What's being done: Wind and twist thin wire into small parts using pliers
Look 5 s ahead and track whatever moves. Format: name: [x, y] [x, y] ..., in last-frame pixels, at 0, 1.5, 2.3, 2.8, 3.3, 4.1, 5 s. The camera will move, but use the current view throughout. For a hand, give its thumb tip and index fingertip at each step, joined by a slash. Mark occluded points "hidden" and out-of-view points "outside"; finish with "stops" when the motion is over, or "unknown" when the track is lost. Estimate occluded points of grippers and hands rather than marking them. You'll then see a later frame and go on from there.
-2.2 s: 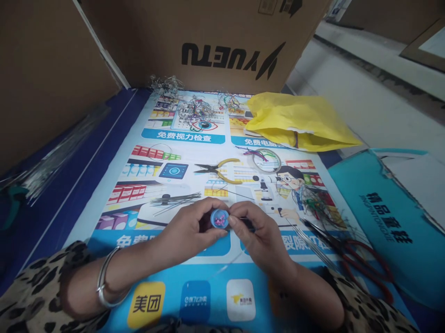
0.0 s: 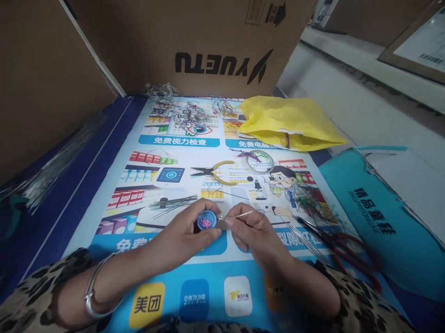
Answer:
small blue cylinder with pink sticker: [207, 220] [213, 224] [214, 225] [215, 226] [205, 223] [199, 221] [199, 220]
left hand: [222, 228]/[221, 216] [215, 230]/[226, 212] [215, 231]/[225, 214] [220, 236]/[228, 218] [218, 224]/[220, 219] [215, 219]/[214, 221] [216, 220]/[215, 225]
right hand: [227, 217]/[230, 225] [225, 225]/[233, 231] [225, 226]/[231, 232] [229, 219]/[234, 229] [228, 221]/[232, 229] [233, 217]/[231, 220] [234, 217]/[230, 224]

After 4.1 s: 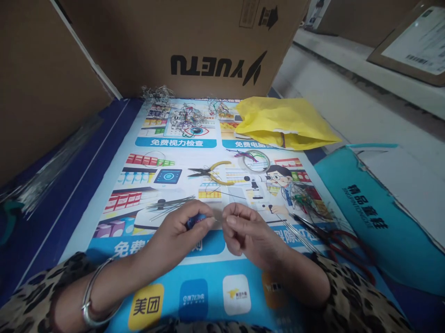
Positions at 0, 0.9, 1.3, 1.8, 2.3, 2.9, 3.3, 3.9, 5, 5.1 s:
small blue cylinder with pink sticker: [197, 221] [197, 220] [202, 223] [209, 224] [210, 225] [211, 227] [212, 228] [208, 223] [197, 223] [194, 221]
thin silver wire: [227, 215] [226, 217] [227, 216] [226, 218] [226, 220] [225, 221] [224, 220] [229, 214] [234, 201] [231, 206]
left hand: [212, 219]/[212, 221] [213, 219]/[213, 225] [215, 229]/[218, 224] [216, 233]/[219, 210] [217, 237]/[221, 216] [219, 237]/[222, 217] [221, 240]/[225, 218] [216, 232]/[219, 213] [211, 221]/[212, 225] [209, 218]/[210, 222]
right hand: [230, 217]/[228, 219] [231, 216]/[228, 224] [225, 218]/[232, 231] [223, 223]/[234, 235] [223, 223]/[236, 235] [224, 224]/[236, 234] [221, 222]/[231, 234] [227, 216]/[237, 231] [241, 200]/[240, 206] [240, 201]/[235, 206]

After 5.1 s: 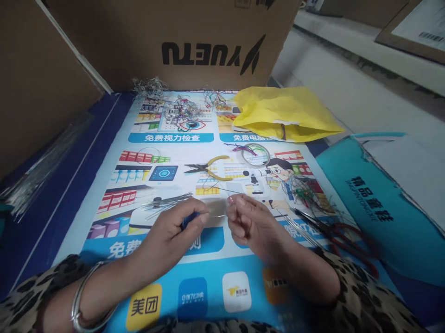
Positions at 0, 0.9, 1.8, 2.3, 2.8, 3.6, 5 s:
small blue cylinder with pink sticker: [190, 219] [206, 221] [210, 224] [210, 226] [210, 226] [197, 224] [203, 219]
thin silver wire: [228, 203] [225, 216] [225, 217] [225, 218] [225, 218] [223, 217] [225, 214]
left hand: [206, 215]/[207, 220] [215, 231]/[218, 209] [215, 234]/[220, 216] [217, 236]/[221, 217] [219, 238]/[222, 218] [212, 224]/[211, 228] [216, 223]/[217, 215]
right hand: [238, 197]/[233, 202] [222, 217]/[230, 229] [223, 219]/[234, 232] [222, 219]/[233, 232] [219, 219]/[230, 232] [221, 217]/[230, 234] [224, 213]/[231, 225]

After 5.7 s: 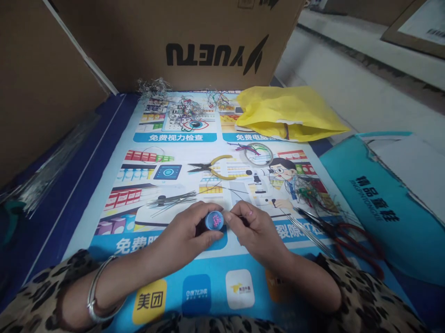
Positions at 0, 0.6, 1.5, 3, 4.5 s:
small blue cylinder with pink sticker: [214, 220] [215, 222] [215, 223] [204, 224] [196, 224]
left hand: [219, 232]/[225, 211] [219, 232]/[226, 213] [221, 233]/[227, 214] [214, 224]/[216, 231] [212, 222]/[213, 228]
right hand: [227, 213]/[238, 226] [226, 217]/[235, 227] [225, 213]/[234, 225] [223, 224]/[226, 229] [235, 216]/[240, 215]

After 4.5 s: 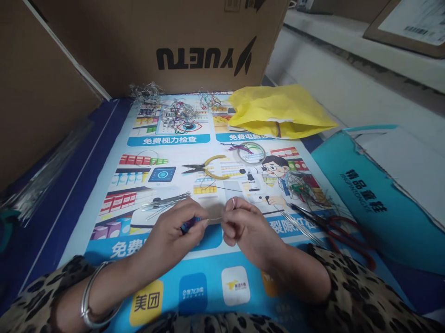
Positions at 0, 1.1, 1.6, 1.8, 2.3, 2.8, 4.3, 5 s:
small blue cylinder with pink sticker: [189, 224] [195, 223] [203, 222] [204, 223] [205, 226] stops
left hand: [205, 221]/[206, 226] [207, 225]/[208, 229] [209, 230]/[218, 211] [209, 231]/[217, 211] [207, 232]/[220, 211] [208, 233]/[220, 214] [210, 234]/[220, 215] [209, 234]/[221, 218]
right hand: [227, 214]/[232, 213] [219, 228]/[227, 234] [221, 221]/[231, 232] [221, 224]/[232, 234] [224, 228]/[231, 236] stops

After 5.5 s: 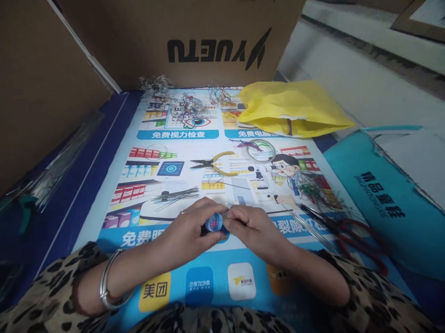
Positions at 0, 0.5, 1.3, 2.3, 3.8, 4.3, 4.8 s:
small blue cylinder with pink sticker: [214, 222] [212, 217] [203, 219] [205, 228] [216, 229] [215, 218] [218, 221]
thin silver wire: [228, 216] [232, 207] [228, 211] [229, 206] [240, 205] [243, 201] [243, 202]
left hand: [223, 234]/[229, 211] [221, 225]/[223, 210] [219, 219]/[220, 226] [222, 229]/[227, 234] [220, 238]/[241, 221] [225, 234]/[228, 212] [222, 232]/[228, 214]
right hand: [228, 220]/[238, 231] [234, 211]/[241, 222] [225, 223]/[230, 226] [232, 206]/[234, 217] [252, 208]/[248, 206] stops

